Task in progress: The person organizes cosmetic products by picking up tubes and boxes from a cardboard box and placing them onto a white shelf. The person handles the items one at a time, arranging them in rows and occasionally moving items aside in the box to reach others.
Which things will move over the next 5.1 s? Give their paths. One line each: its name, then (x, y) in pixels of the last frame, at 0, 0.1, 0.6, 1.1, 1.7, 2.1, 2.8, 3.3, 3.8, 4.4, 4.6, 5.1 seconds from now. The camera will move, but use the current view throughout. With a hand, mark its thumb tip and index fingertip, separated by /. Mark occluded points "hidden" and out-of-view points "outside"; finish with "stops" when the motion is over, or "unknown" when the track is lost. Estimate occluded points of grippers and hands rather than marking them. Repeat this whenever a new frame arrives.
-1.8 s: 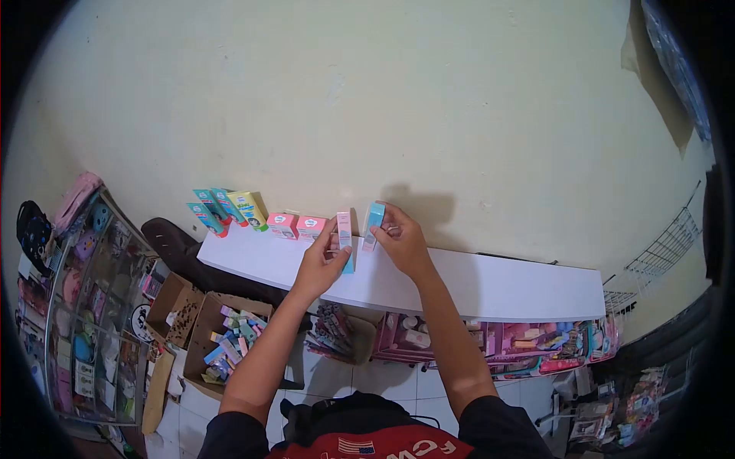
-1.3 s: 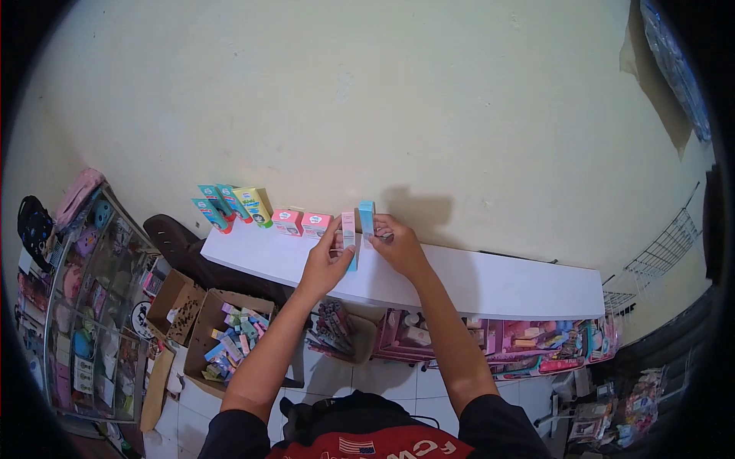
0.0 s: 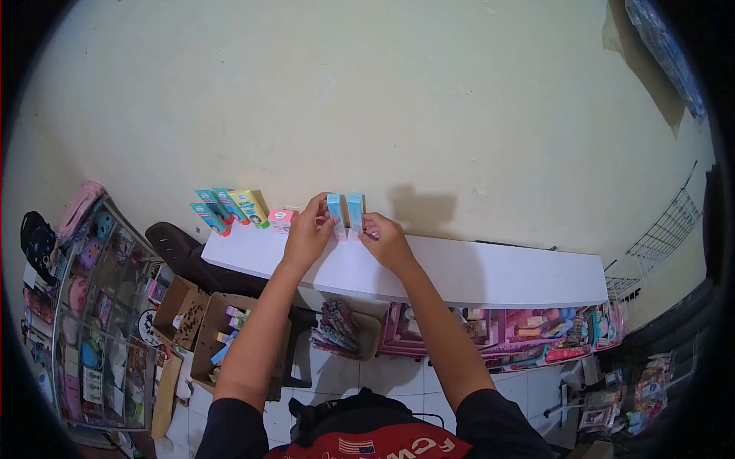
long teal and pink carton: (356, 215) (353, 215) (348, 214) (349, 217) (329, 263) (329, 271) (349, 216) stops
right hand: (359, 236)/(362, 220) (358, 235)/(360, 219) (354, 236)/(358, 220) (355, 238)/(358, 222) (353, 250)/(343, 236) (344, 266)/(330, 258) (352, 231)/(354, 216) stops

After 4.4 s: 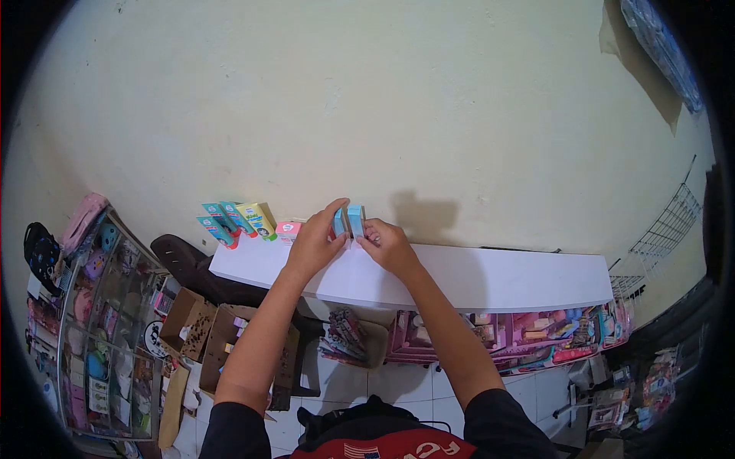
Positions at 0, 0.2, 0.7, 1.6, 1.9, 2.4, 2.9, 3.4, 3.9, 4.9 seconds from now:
long teal and pink carton: (340, 225) (339, 225) (339, 226) (338, 227) (333, 234) (339, 246) (339, 253) (339, 258) stops
long teal and pink carton: (356, 225) (356, 224) (356, 226) (359, 226) (358, 232) (365, 241) (370, 255) (360, 261) (352, 262) (351, 262)
left hand: (346, 239)/(344, 201) (346, 238)/(343, 199) (345, 237)/(343, 198) (346, 237)/(346, 202) (343, 238)/(341, 206) (347, 242)/(337, 215) (359, 254)/(355, 241) (345, 282)/(338, 265) (335, 290)/(335, 270) (229, 339)/(228, 328)
right hand: (359, 240)/(366, 227) (360, 241)/(366, 225) (361, 240)/(366, 226) (361, 245)/(367, 226) (360, 245)/(367, 226) (362, 258)/(367, 239) (366, 268)/(371, 261) (356, 271)/(362, 261) (351, 270)/(354, 259) (294, 321)/(299, 317)

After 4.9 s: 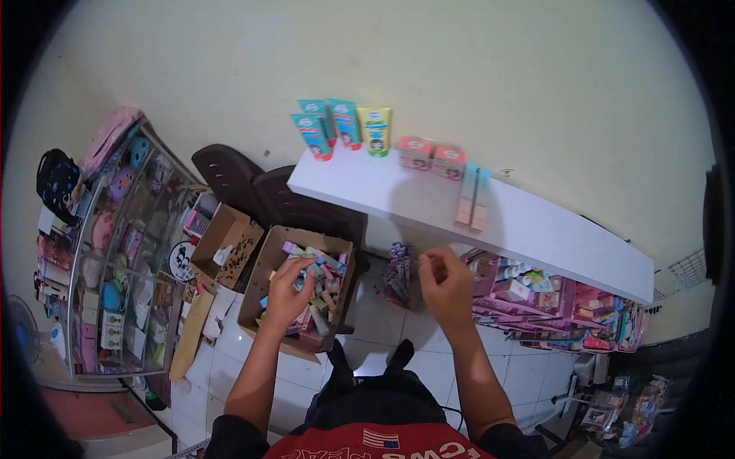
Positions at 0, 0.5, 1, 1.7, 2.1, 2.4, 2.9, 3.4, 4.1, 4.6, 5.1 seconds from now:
long teal and pink carton: hidden (308, 249) (323, 256) (305, 276) (318, 302) (353, 278) (465, 186) (468, 190) (466, 200) stops
left hand: (313, 275)/(314, 261) (271, 291)/(272, 282) (278, 299)/(279, 294) (290, 294)/(289, 280) (308, 310)/(309, 296) (346, 292)/(344, 275) (479, 203)/(468, 181) (479, 196)/(465, 180) (285, 309)/(285, 302) (258, 309)/(260, 304) (263, 309)/(265, 305)
right hand: (423, 259)/(429, 255) (315, 286)/(321, 282) (326, 273)/(330, 263) (319, 285)/(318, 272) (329, 306)/(325, 293) (376, 286)/(379, 263) (495, 268)/(496, 251) (503, 271)/(501, 258) (377, 297)/(371, 287) (317, 304)/(317, 296) (304, 306)/(305, 301)

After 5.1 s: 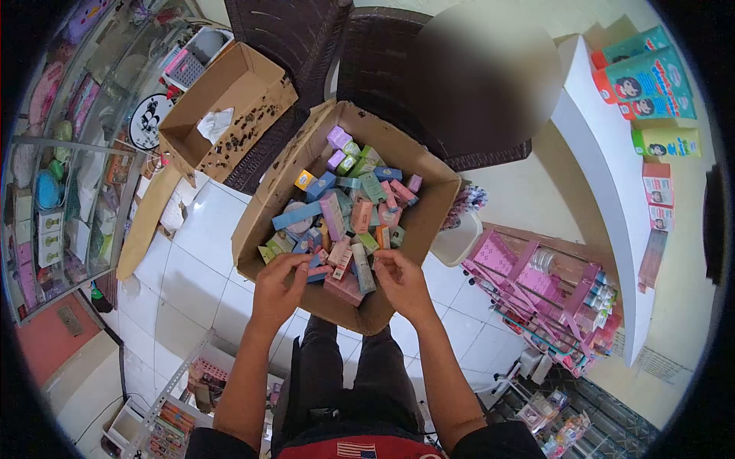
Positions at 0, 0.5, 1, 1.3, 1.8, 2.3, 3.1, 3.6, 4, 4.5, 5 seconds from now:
long teal and pink carton: hidden hidden (376, 185) (417, 195) (438, 214) (429, 225) (414, 234) (416, 234) (424, 238) (417, 260) (487, 287)
slim pale grey-green carton: (363, 269) (363, 269) (363, 269) (363, 269) (363, 269) (363, 269) (351, 263) (344, 259) (347, 259) stops
left hand: (305, 265)/(306, 256) (299, 245)/(300, 238) (299, 230)/(301, 224) (330, 231)/(331, 221) (368, 217)/(368, 205) (367, 252)/(361, 238) (360, 258)/(361, 241) (365, 277)/(364, 270) (380, 275)/(376, 258) (363, 253)/(351, 238) (372, 282)/(364, 262)
right hand: (377, 266)/(375, 254) (350, 190)/(357, 175) (383, 194)/(387, 178) (431, 201)/(436, 186) (454, 211)/(462, 194) (439, 197)/(432, 186) (406, 210)/(409, 202) (407, 209)/(413, 201) (431, 223)/(428, 194) (418, 243)/(418, 217) (482, 288)/(508, 237)

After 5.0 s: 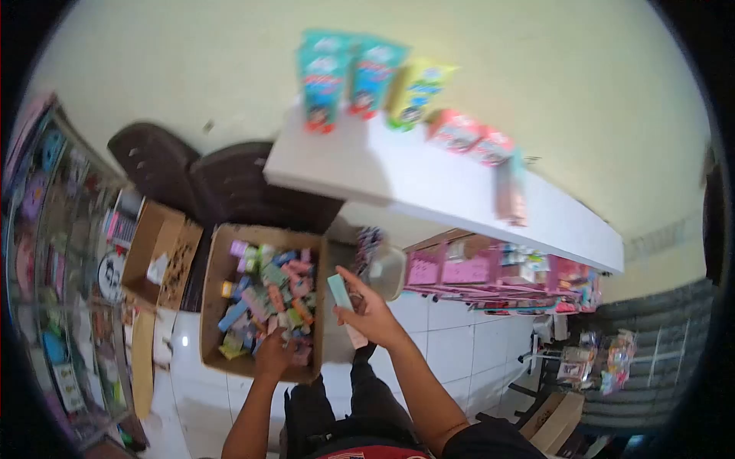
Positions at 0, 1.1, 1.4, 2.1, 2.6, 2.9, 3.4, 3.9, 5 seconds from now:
long teal and pink carton: (347, 310) (514, 181) (513, 184) (526, 187) (526, 187) (526, 187) hidden hidden hidden
square pink and blue box: hidden hidden hidden hidden hidden hidden (299, 286) (293, 282) (254, 331)
left hand: (294, 341)/(284, 329) (440, 313)/(434, 296) (519, 245)/(514, 223) (361, 331)/(355, 316) (262, 342)/(260, 333) (252, 340)/(251, 332) (233, 339)/(234, 333) (250, 331)/(251, 324) (257, 333)/(236, 323)
right hand: (336, 313)/(339, 268) (519, 171)/(517, 171) (520, 175)/(519, 175) (537, 185)/(536, 187) (365, 308)/(371, 304) (288, 296)/(294, 287) (292, 286)/(303, 271) (286, 285)/(300, 266) (292, 276)/(296, 279)

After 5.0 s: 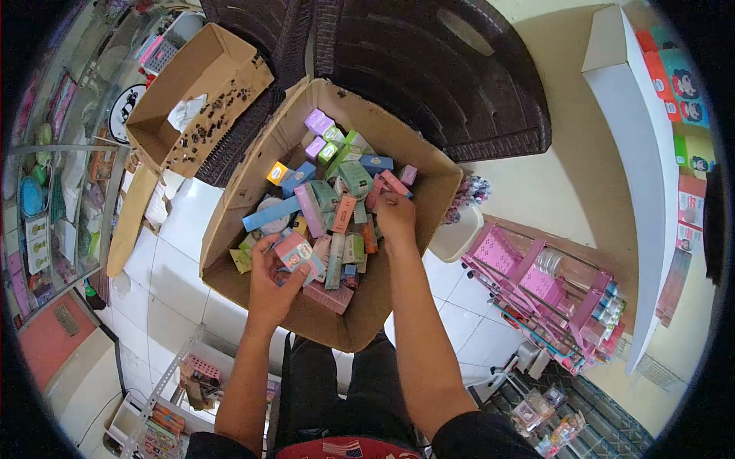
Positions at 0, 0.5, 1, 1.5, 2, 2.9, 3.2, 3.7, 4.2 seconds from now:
square pink and blue box: (299, 257) (290, 253) (289, 255) (293, 263) (288, 258) (262, 240) (255, 235) (247, 241) (253, 245)
slim pink box with blue end: (395, 184) (394, 188) (396, 177) (382, 165) stops
left hand: (305, 266)/(277, 236) (292, 259)/(269, 229) (289, 256)/(275, 231) (264, 243)/(292, 233) (278, 259)/(278, 236) (260, 236)/(250, 220) (254, 233)/(242, 215) (241, 235)/(233, 217) (248, 240)/(239, 221)
right hand: (378, 194)/(378, 198) (381, 188)/(399, 185) (384, 185)/(404, 182) (393, 191)/(405, 186) (388, 199)/(399, 189) (316, 253)/(321, 243) (299, 252)/(299, 240) (307, 250)/(304, 238) (275, 256)/(278, 230)

